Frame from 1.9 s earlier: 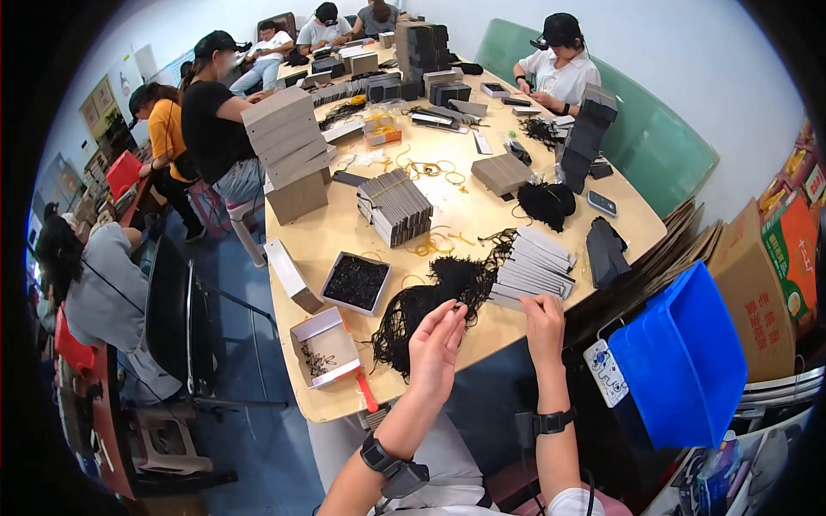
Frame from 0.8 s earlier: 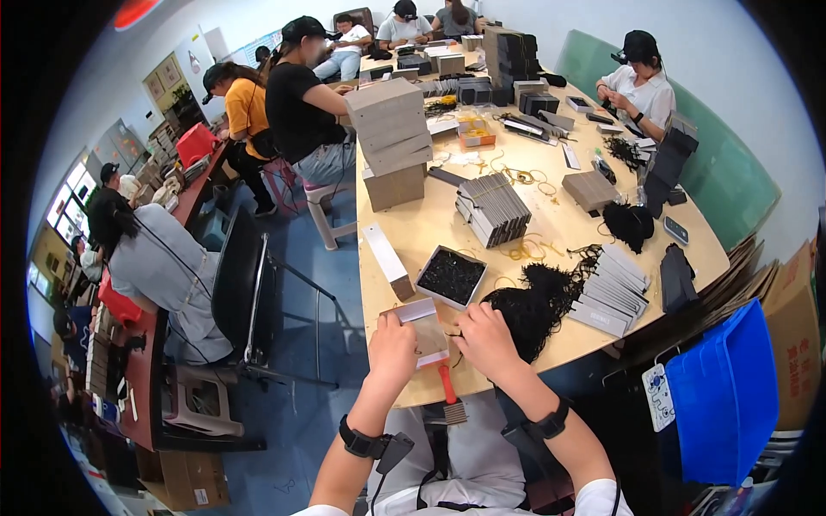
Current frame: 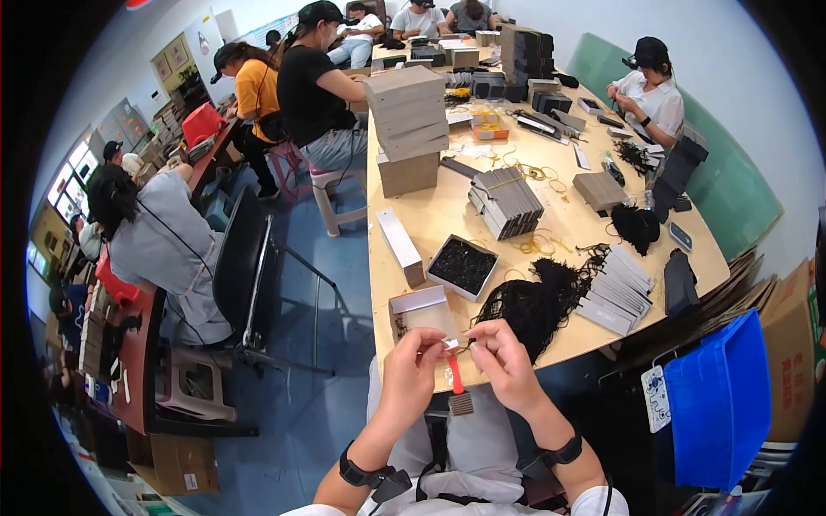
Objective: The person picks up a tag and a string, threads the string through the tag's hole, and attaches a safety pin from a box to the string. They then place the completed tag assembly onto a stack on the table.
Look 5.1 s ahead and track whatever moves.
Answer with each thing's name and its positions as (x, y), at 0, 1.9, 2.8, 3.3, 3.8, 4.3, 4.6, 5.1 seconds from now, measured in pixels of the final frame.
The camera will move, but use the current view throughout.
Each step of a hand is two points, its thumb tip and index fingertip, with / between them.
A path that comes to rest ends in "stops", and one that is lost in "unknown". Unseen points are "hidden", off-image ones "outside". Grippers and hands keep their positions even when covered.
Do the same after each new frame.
black string: (463, 346) (487, 394) (483, 413) (483, 427) (484, 439) (485, 442) (489, 438) (490, 415)
small safety pin: (447, 343) (479, 385) (472, 411) hidden hidden hidden hidden hidden
left hand: (437, 344)/(439, 337) (476, 390)/(477, 391) (471, 414)/(471, 410) (483, 425)/(483, 419) (484, 434)/(483, 428) (485, 436)/(485, 436) (488, 428)/(488, 432) (479, 413)/(479, 414)
right hand: (475, 348)/(471, 336) (499, 369)/(500, 368) (497, 427)/(499, 420) (484, 430)/(490, 418) (490, 435)/(490, 426) (492, 437)/(490, 430) (491, 430)/(494, 422) (499, 413)/(506, 406)

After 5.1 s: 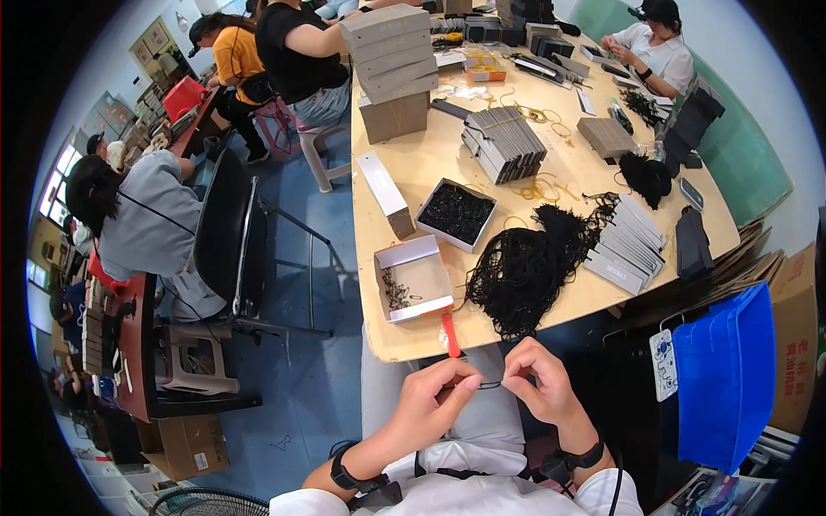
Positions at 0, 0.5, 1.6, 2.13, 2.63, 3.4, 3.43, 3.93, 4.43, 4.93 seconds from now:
black string: (489, 384) (492, 373) (478, 384) (469, 393) (462, 399) (472, 381) (473, 382) (477, 391) (474, 389) (473, 377)
left hand: (476, 382)/(478, 382) (473, 372)/(473, 372) (485, 392)/(486, 384) (469, 399)/(470, 393) (466, 407)/(468, 399) (473, 380)/(475, 372) (475, 381)/(477, 371) (480, 394)/(485, 387) (476, 395)/(482, 386) (478, 379)/(477, 372)
right hand: (500, 383)/(507, 375) (506, 371)/(513, 366) (496, 383)/(498, 380) (485, 388)/(488, 384) (482, 404)/(478, 389) (499, 372)/(495, 367) (500, 373)/(495, 367) (501, 390)/(497, 378) (499, 389)/(496, 377) (502, 372)/(503, 367)

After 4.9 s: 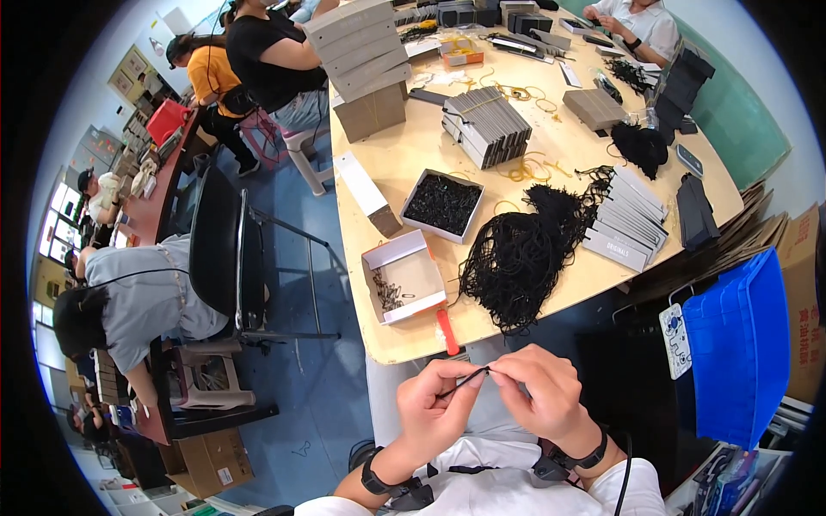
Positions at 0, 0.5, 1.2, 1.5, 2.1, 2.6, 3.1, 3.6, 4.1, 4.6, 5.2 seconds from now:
black string: (470, 377) (475, 371) (468, 364) (467, 361) (468, 358) (467, 356) (466, 366) (459, 367) (459, 365) (466, 378) (471, 381)
left hand: (477, 377)/(474, 370) (480, 371)/(477, 361) (476, 369)/(481, 363) (474, 365)/(481, 361) (476, 359)/(479, 352) (475, 359)/(480, 352) (475, 367)/(476, 362) (470, 368)/(470, 365) (468, 366)/(470, 363) (473, 379)/(472, 371) (468, 377)/(472, 376)
right hand: (499, 369)/(499, 365) (501, 363)/(505, 357) (498, 370)/(500, 361) (501, 366)/(490, 350) (502, 361)/(496, 348) (498, 363)/(490, 344) (497, 369)/(493, 361) (487, 367)/(491, 357) (484, 368)/(485, 359) (491, 378)/(495, 371) (488, 394)/(488, 365)

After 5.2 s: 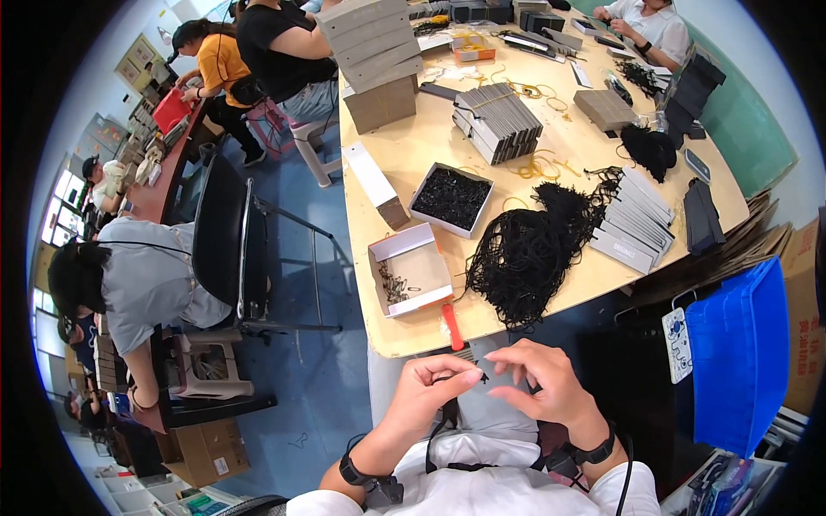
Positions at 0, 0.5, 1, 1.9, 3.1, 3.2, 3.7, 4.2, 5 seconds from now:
black string: (475, 377) (494, 381) (486, 398) (492, 371) (479, 374) (483, 376) (478, 379) (487, 383) (488, 409)
left hand: (473, 373)/(476, 372) (474, 371)/(471, 360) (459, 393)/(455, 376) (456, 386)/(453, 382) (455, 385)/(454, 383) (456, 387)/(457, 386) (462, 386)/(457, 386) (457, 390)/(454, 389) (479, 410)/(486, 404)
right hand: (491, 390)/(493, 361) (492, 383)/(493, 373) (499, 398)/(505, 392) (530, 359)/(529, 360) (495, 370)/(493, 374) (495, 373)/(492, 375) (491, 380)/(489, 382) (507, 382)/(501, 381) (481, 417)/(507, 388)

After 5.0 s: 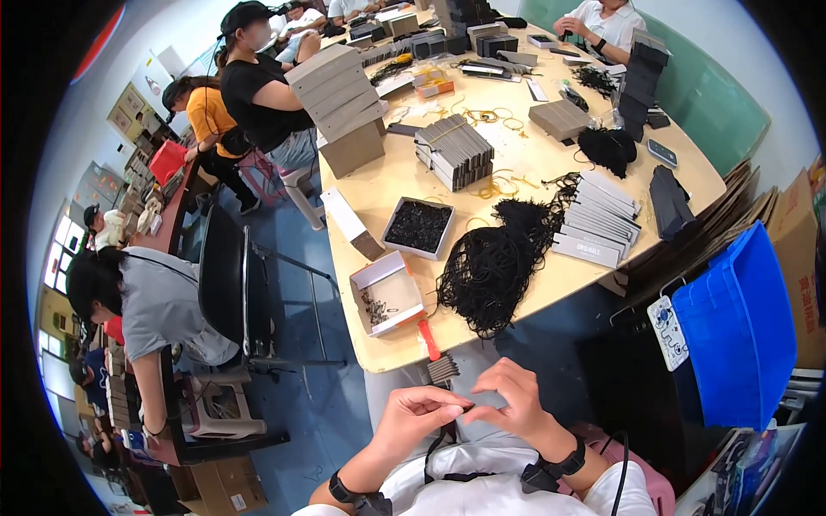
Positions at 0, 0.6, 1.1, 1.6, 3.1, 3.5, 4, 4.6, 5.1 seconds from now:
grey paper tag: hidden (479, 405) (553, 301) (584, 247) hidden (579, 252) stops
black string: (466, 409) (435, 383) hidden hidden hidden hidden hidden hidden hidden
black string: hidden hidden hidden hidden hidden (427, 310) (435, 340) (443, 343) (448, 343)
small safety pin: hidden hidden hidden hidden (391, 318) (420, 326) (430, 340) (437, 341) (444, 342)
left hand: (457, 409)/(463, 404) (399, 368)/(400, 355) (458, 298)/(453, 279) (422, 319)/(423, 307) (389, 322)/(387, 316) (414, 332)/(415, 324) (434, 347)/(425, 328) (435, 350)/(424, 326) (442, 353)/(434, 340)
right hand: (461, 417)/(482, 388) (462, 424)/(461, 384) (570, 310)/(574, 306) (596, 247)/(608, 228) (455, 216)/(463, 210) (452, 310)/(441, 302) (448, 335)/(442, 320) (449, 334)/(445, 321) (453, 335)/(455, 336)

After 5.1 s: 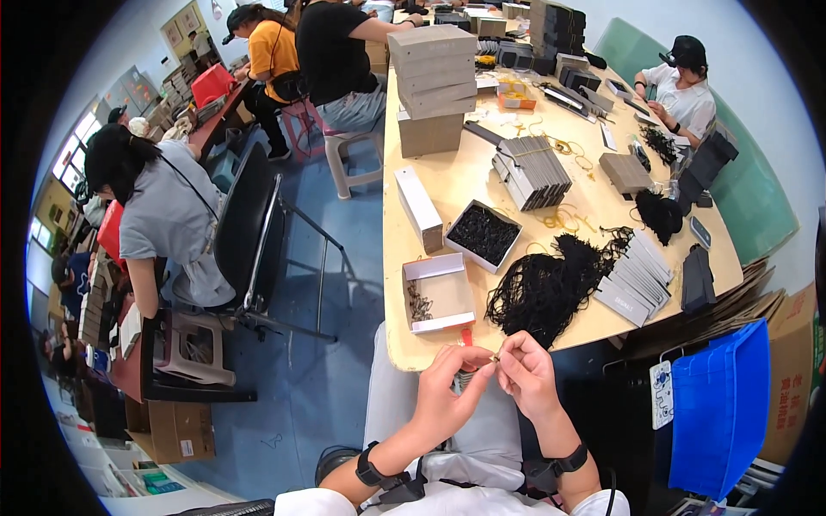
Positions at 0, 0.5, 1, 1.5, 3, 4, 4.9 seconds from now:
black string: (496, 360) (503, 352) (517, 389) (495, 407) (501, 406) (509, 397) (498, 391)
small safety pin: (493, 357) (471, 352) (503, 400) (489, 382) hidden hidden hidden
left hand: (488, 368)/(484, 353) (468, 357)/(466, 357) (500, 402)/(501, 400) (482, 381)/(487, 383) (496, 408)/(495, 406) (497, 403)/(498, 399) (484, 392)/(487, 398)
right hand: (503, 353)/(503, 354) (570, 344)/(563, 341) (529, 343)/(530, 343) (512, 432)/(509, 427) (503, 415)/(510, 402) (513, 398)/(513, 397) (507, 385)/(507, 386)

